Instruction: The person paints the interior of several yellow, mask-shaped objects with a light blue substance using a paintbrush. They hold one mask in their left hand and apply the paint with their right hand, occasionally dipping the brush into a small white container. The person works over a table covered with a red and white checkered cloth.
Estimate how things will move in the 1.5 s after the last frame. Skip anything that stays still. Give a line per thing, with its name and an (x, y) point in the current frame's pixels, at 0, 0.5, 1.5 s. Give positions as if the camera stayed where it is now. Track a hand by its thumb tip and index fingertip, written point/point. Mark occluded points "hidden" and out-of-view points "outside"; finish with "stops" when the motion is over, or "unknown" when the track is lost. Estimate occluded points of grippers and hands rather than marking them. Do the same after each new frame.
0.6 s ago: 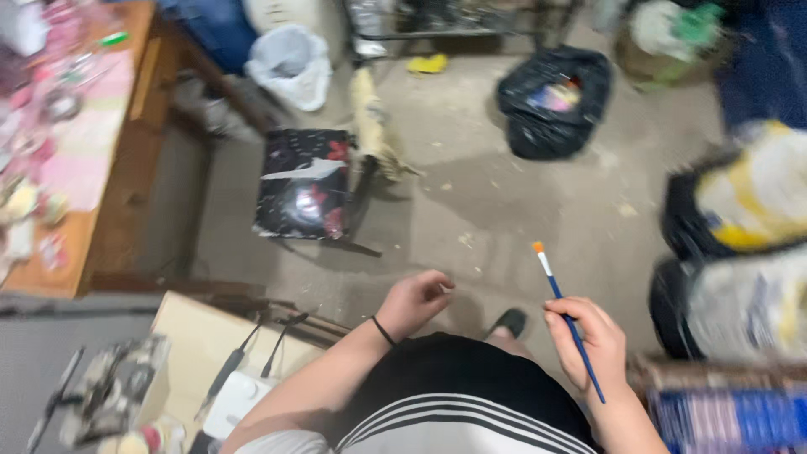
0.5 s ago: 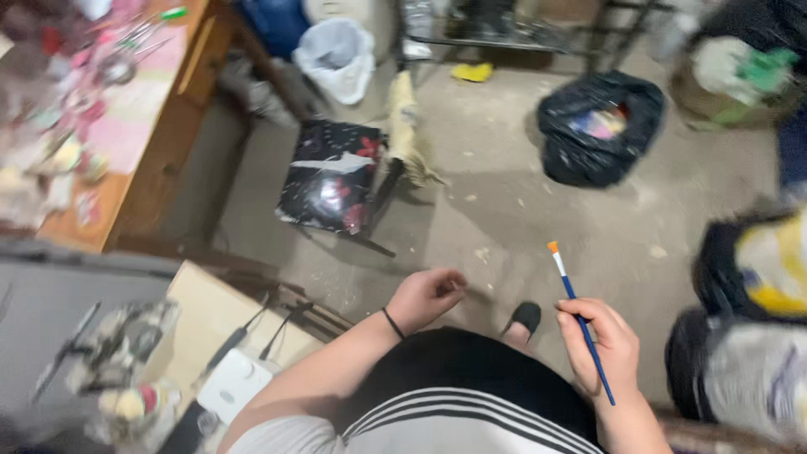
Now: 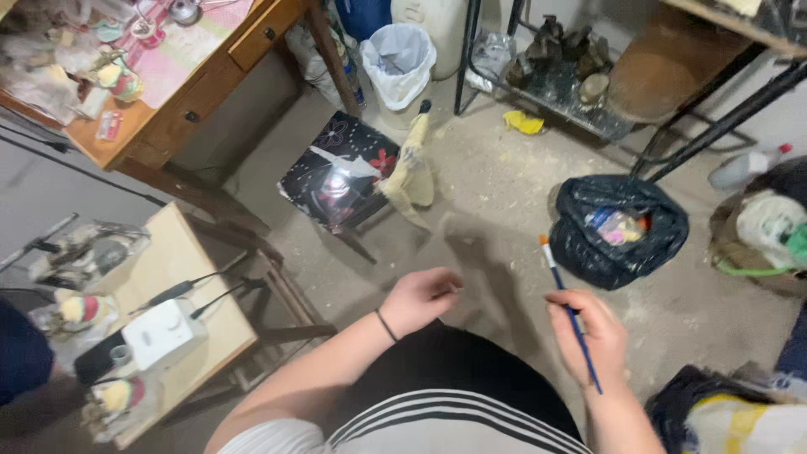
blue-handled paintbrush: (571, 315) (609, 154) outside
left hand: (453, 297)/(460, 288) (496, 176)/(499, 167) outside
right hand: (553, 306)/(550, 301) (596, 150)/(589, 140) outside

